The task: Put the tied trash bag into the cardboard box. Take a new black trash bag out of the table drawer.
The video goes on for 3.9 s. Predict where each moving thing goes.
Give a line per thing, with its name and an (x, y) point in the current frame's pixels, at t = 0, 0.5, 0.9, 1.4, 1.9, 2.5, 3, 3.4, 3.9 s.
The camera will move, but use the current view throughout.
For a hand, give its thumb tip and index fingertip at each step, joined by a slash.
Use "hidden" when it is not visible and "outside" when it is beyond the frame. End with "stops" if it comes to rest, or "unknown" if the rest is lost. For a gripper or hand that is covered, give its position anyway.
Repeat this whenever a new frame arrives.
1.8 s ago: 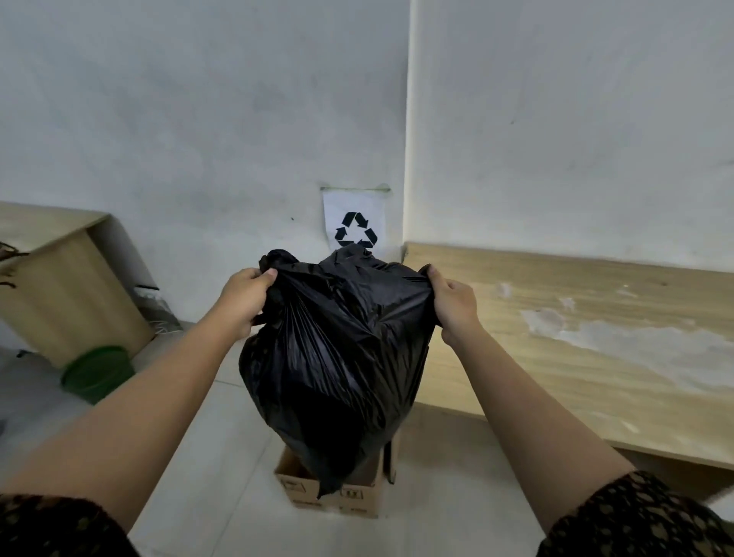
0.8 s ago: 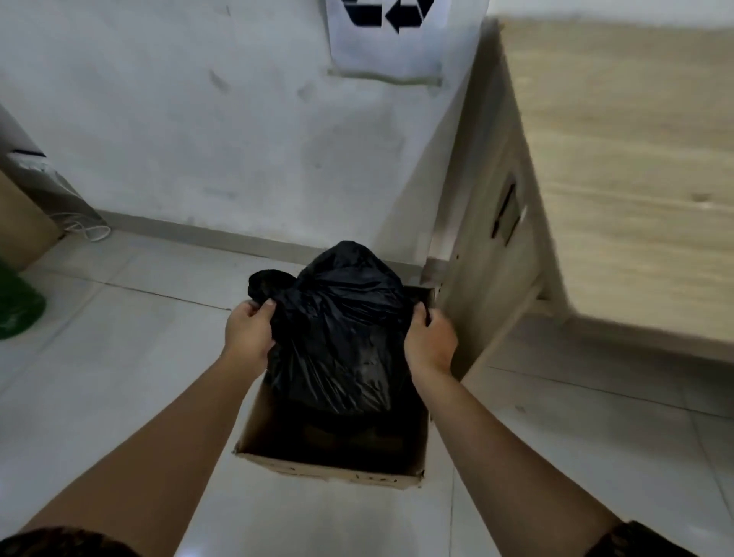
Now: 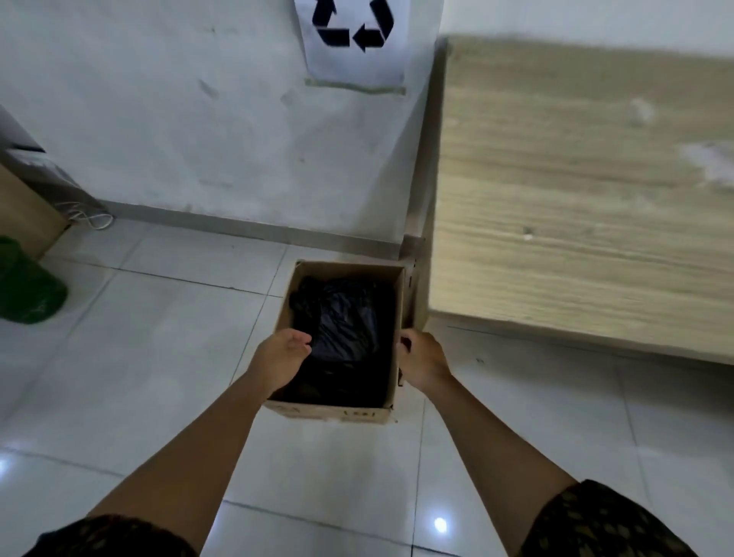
left hand: (307, 348)/(309, 342) (511, 427)/(500, 391) outside outside outside outside outside outside outside
right hand: (398, 341)/(399, 330) (691, 436)/(662, 398) outside outside outside outside outside outside outside

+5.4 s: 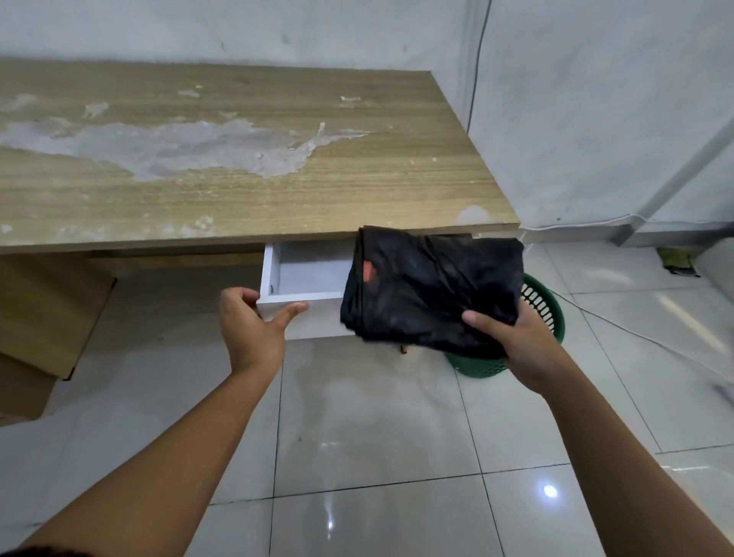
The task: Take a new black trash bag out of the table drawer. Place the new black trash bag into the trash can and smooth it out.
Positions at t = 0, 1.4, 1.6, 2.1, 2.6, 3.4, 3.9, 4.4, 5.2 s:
white table drawer: (315, 293) (354, 248) (407, 215) stops
new black trash bag liner: (430, 289) (395, 278) (400, 288) (467, 296) (567, 306) (518, 309) (520, 320) (519, 316) (512, 304)
left hand: (305, 299)/(258, 292) (329, 282)/(303, 252) (342, 287)/(325, 263) (435, 294)/(432, 289) (556, 264)/(557, 258) (483, 295)/(480, 290) (501, 301)/(495, 291) (495, 297)/(500, 289) (482, 278)/(487, 268)
right hand: (463, 316)/(466, 290) (415, 265)/(423, 237) (419, 276)/(427, 251) (504, 273)/(513, 265) (565, 275)/(565, 270) (555, 276)/(561, 272) (542, 293)/(541, 294) (563, 284)/(556, 286) (560, 274)/(554, 266)

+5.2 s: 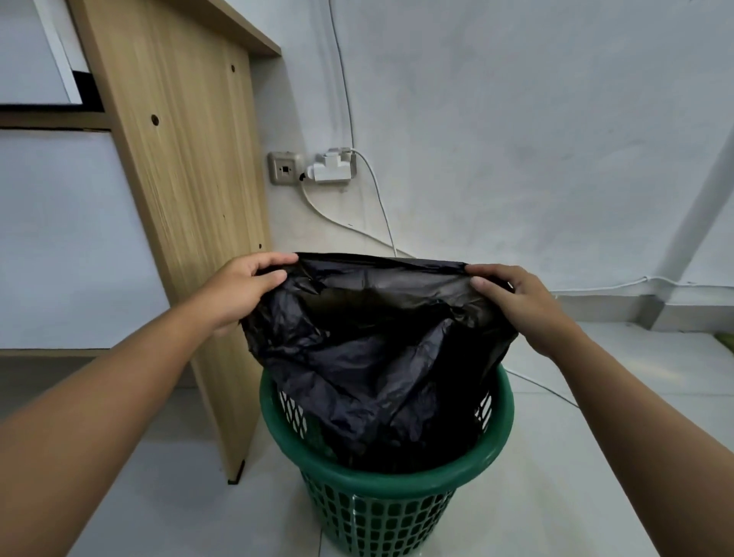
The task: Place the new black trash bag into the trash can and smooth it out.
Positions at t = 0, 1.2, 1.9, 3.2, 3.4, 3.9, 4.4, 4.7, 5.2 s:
new black trash bag liner: (381, 350) (388, 388) (399, 381) (391, 396) (389, 407) (398, 411) (397, 408) (394, 413) (397, 419)
left hand: (286, 272)/(305, 256) (311, 312)/(272, 315) (345, 358)/(337, 382) (326, 499)/(267, 373) (335, 507)/(259, 385) (293, 376)/(248, 347) (333, 294)/(342, 321) (329, 296)/(338, 308) (325, 302)/(317, 319)
right hand: (472, 280)/(461, 269) (445, 325)/(467, 307) (485, 381)/(486, 350) (526, 484)/(489, 407) (525, 515)/(492, 396) (527, 374)/(525, 364) (459, 340)/(459, 312) (473, 306)/(469, 298) (479, 337)/(474, 348)

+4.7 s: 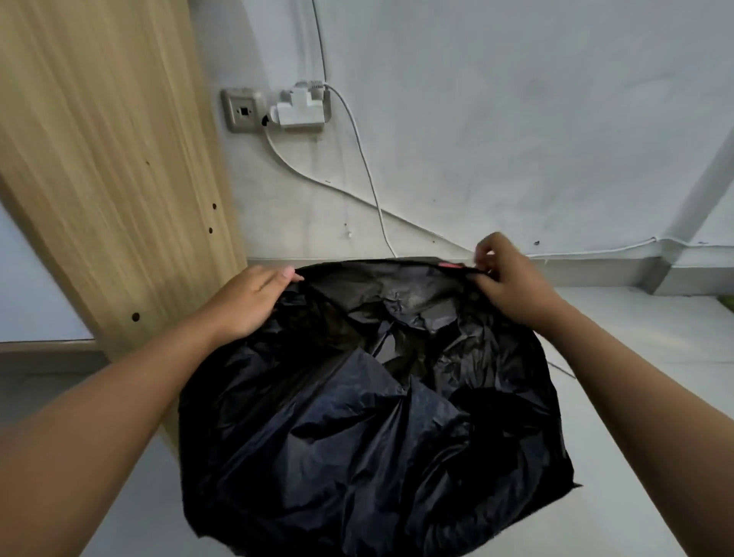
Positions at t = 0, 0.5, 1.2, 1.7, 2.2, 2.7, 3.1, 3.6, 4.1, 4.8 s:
new black trash bag liner: (376, 408) (381, 412) (391, 413) (384, 437) (369, 432) (360, 403) (388, 413) (403, 434) (402, 456) (412, 459)
green mesh trash can: (370, 548) (370, 548) (370, 548) (370, 548) (370, 548) (370, 548) (309, 553) (448, 379) (455, 386) (461, 378)
left hand: (292, 266)/(306, 280) (291, 273)/(284, 293) (209, 359)/(234, 376) (253, 481)/(233, 394) (289, 472)/(221, 388) (241, 390)/(230, 383) (238, 387)/(236, 379) (240, 394)/(235, 379) (237, 403)/(236, 389) (248, 402)/(244, 391)
right hand: (473, 274)/(469, 265) (478, 312)/(472, 325) (538, 323)/(505, 348) (550, 387)/(518, 396) (505, 438)/(515, 380) (425, 397)/(424, 358) (298, 501)/(317, 492) (434, 496)/(433, 467) (352, 537)/(345, 501) (426, 410)/(436, 398)

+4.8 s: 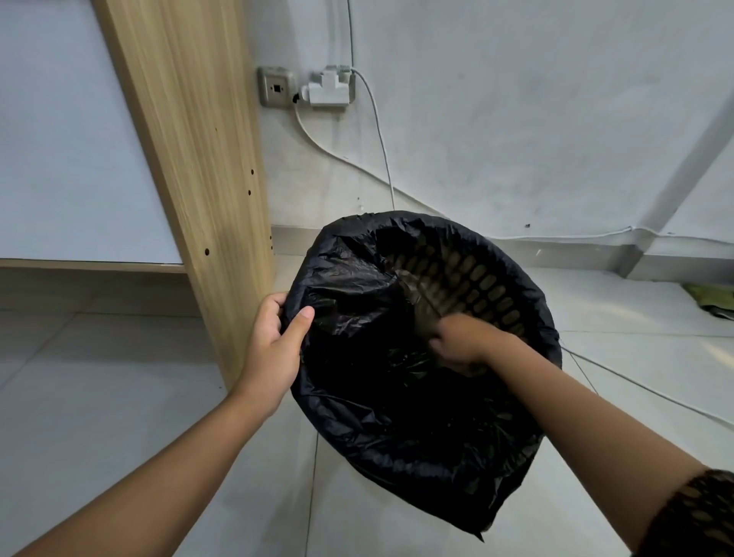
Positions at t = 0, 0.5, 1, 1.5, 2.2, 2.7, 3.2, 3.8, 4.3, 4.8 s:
new black trash bag liner: (419, 362) (422, 365) (411, 346) (399, 324) (386, 305) (378, 305) (378, 301) (378, 295) stops
green mesh trash can: (459, 301) (469, 308) (446, 304) (366, 419) (368, 407) (370, 419) (376, 414) (390, 408) (391, 406) (379, 385)
left hand: (308, 305)/(307, 296) (312, 305)/(313, 294) (301, 294)/(301, 287) (297, 275)/(292, 274) (314, 291)/(301, 298) (350, 333)/(298, 313) (355, 342)/(345, 328) (381, 356)/(373, 373) (398, 364)/(388, 370) (320, 329)/(319, 358)
right hand: (428, 337)/(436, 333) (384, 267)/(378, 281) (362, 374)/(350, 375) (421, 337)/(442, 339) (485, 286)/(482, 300) (423, 329)/(434, 313) (436, 345)/(439, 339) (402, 362)/(419, 365) (429, 362)/(423, 368) (431, 358)/(429, 359)

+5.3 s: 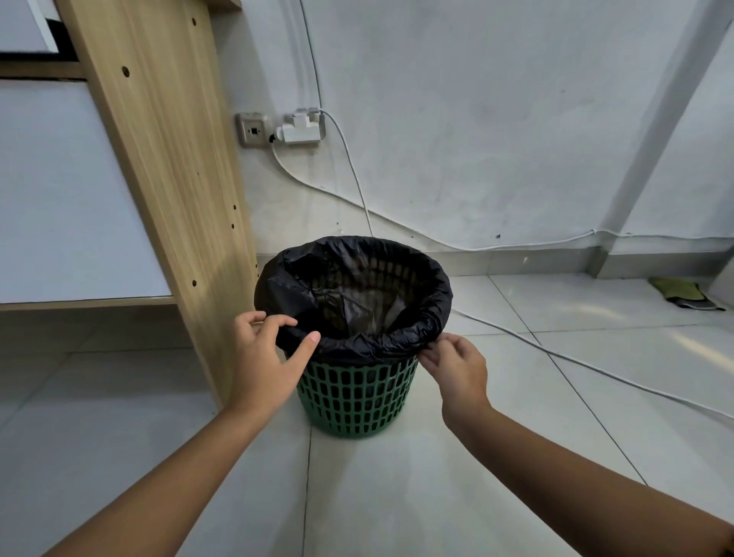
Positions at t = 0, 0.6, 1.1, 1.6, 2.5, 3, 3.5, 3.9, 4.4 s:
new black trash bag liner: (354, 301) (349, 293) (342, 295) (338, 297) (333, 295) (332, 294) stops
left hand: (314, 334)/(295, 321) (287, 315)/(274, 299) (275, 308)/(254, 300) (267, 310)/(266, 305) (276, 323)/(269, 320) (275, 323)/(269, 318) (275, 319)/(271, 325) (302, 333)/(299, 329) (292, 328)/(282, 321)
right hand: (433, 344)/(429, 339) (419, 305)/(443, 309) (413, 302)/(421, 313) (411, 301)/(415, 308) (412, 299)/(410, 306) (401, 303)/(407, 309) (403, 301)/(407, 305) (394, 318)/(400, 314) (393, 315)/(396, 308)

